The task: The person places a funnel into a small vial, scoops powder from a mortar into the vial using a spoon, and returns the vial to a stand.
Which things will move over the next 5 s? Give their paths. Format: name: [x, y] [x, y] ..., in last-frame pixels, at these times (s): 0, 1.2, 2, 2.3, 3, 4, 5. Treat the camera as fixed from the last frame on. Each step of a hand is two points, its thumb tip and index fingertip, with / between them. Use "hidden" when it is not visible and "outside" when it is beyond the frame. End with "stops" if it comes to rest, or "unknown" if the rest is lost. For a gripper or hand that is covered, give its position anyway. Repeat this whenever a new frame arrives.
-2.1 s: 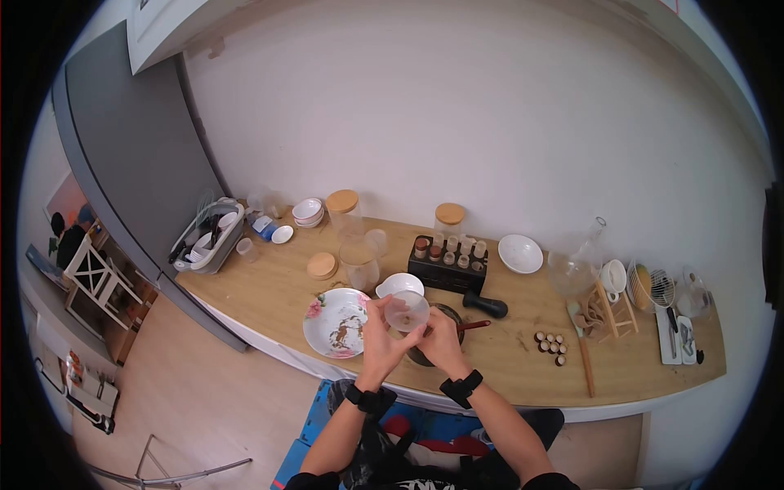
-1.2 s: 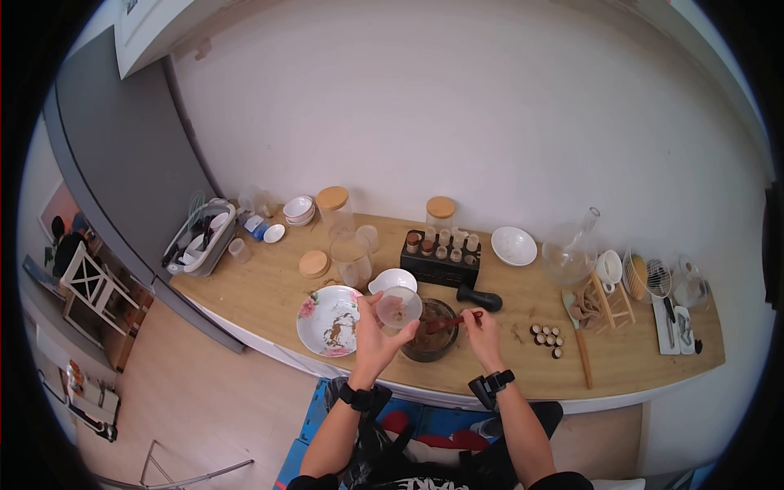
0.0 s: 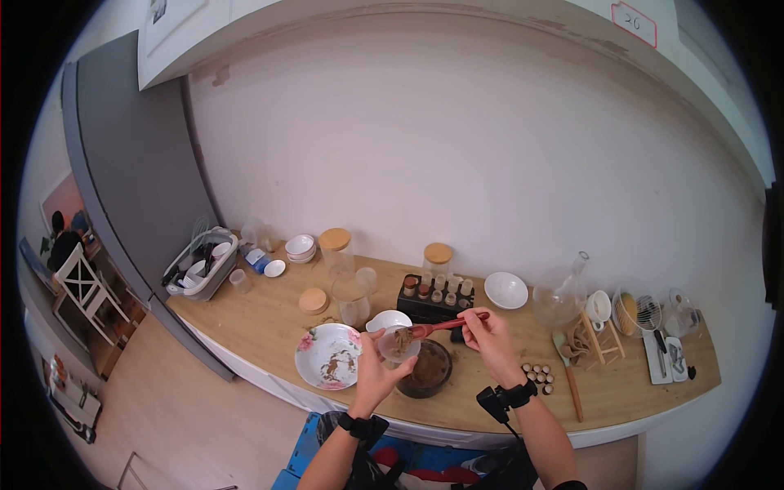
red spoon: [448, 323] [470, 332] [453, 343] [451, 353] [470, 310] [444, 321] [444, 353]
right hand: [469, 314]/[459, 318] [487, 323]/[483, 326] [462, 335]/[465, 338] [460, 345]/[459, 351] [493, 297]/[483, 304] [459, 316]/[453, 317] [443, 350]/[444, 350]

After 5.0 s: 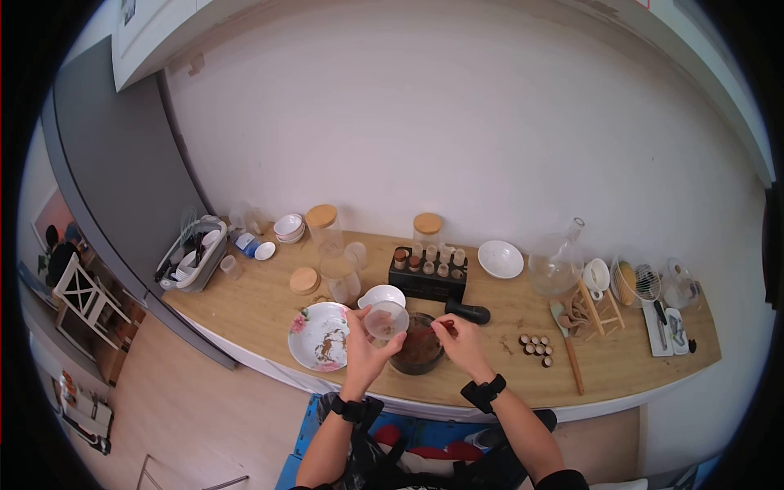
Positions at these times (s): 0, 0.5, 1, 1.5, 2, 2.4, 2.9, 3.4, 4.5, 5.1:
red spoon: [432, 330] [437, 309] [437, 324] [459, 296] [430, 296] [423, 299] [419, 311] [457, 319] [427, 298] [416, 315]
right hand: [435, 325]/[436, 324] [450, 304]/[449, 302] [444, 313]/[444, 318] [481, 278]/[474, 288] [449, 281]/[443, 286] [444, 289]/[441, 289] [430, 307]/[429, 303] [462, 306]/[465, 310] [447, 285]/[442, 287] [430, 308]/[428, 302]

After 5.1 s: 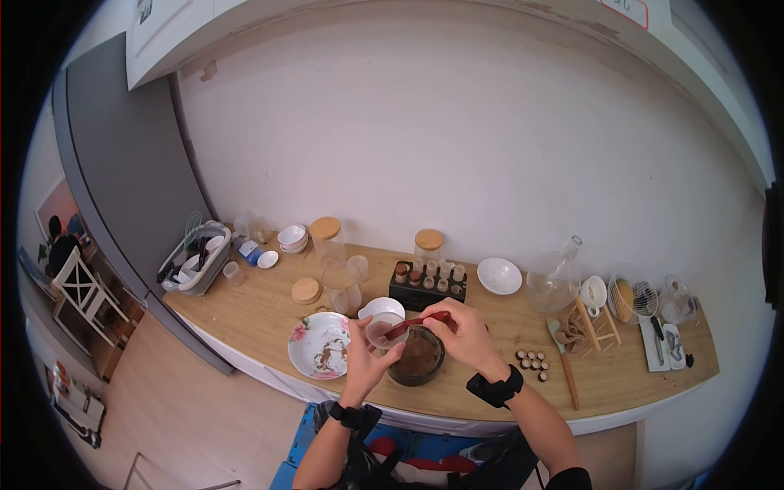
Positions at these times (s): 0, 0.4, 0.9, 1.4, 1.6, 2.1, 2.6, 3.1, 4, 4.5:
translucent plastic funnel: [386, 331] [386, 331] [386, 332] [387, 332] [386, 331] [380, 332] [326, 352] [332, 352] stops
red spoon: [416, 322] [424, 316] [439, 349] stops
small glass vial: hidden hidden hidden hidden hidden hidden [394, 349] [413, 310] [407, 317] [408, 317]
left hand: [403, 345]/[371, 320] [403, 345]/[371, 320] [403, 345]/[372, 320] [402, 346]/[372, 321] [403, 345]/[371, 319] [395, 343]/[364, 320] [343, 343]/[332, 349] [345, 350]/[323, 349] [343, 352]/[327, 344] [350, 361]/[339, 352]
right hand: [429, 319]/[427, 313] [434, 317]/[432, 314] [450, 349]/[447, 345] [416, 355]/[425, 330] [388, 359]/[390, 338] [386, 357]/[389, 343] [387, 350]/[400, 346] [407, 306]/[420, 309] [402, 318]/[410, 307] [402, 321]/[410, 309]

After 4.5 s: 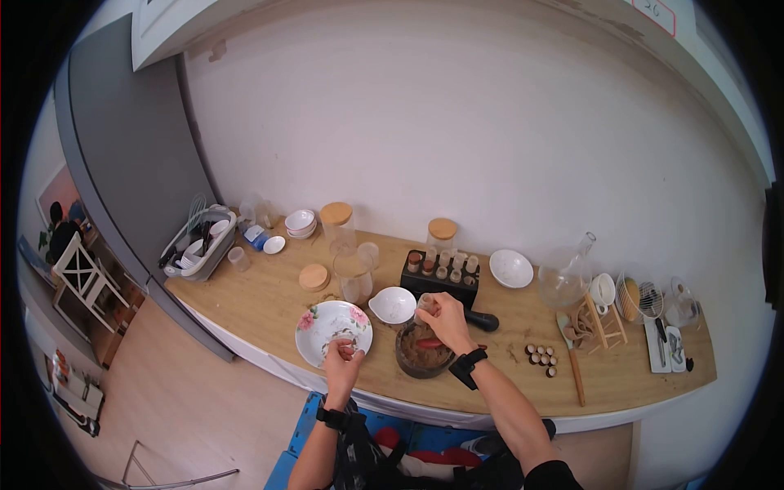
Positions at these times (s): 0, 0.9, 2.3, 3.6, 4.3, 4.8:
small glass vial: [424, 309] [411, 307] [340, 248] [350, 250] [349, 242] [345, 241]
left hand: [361, 352]/[349, 343] [396, 314]/[414, 311] [345, 240]/[332, 235] [357, 248]/[345, 235] [361, 245]/[349, 233] [354, 242]/[340, 230]
right hand: [418, 313]/[426, 300] [452, 292]/[454, 273] [481, 352]/[482, 361] stops

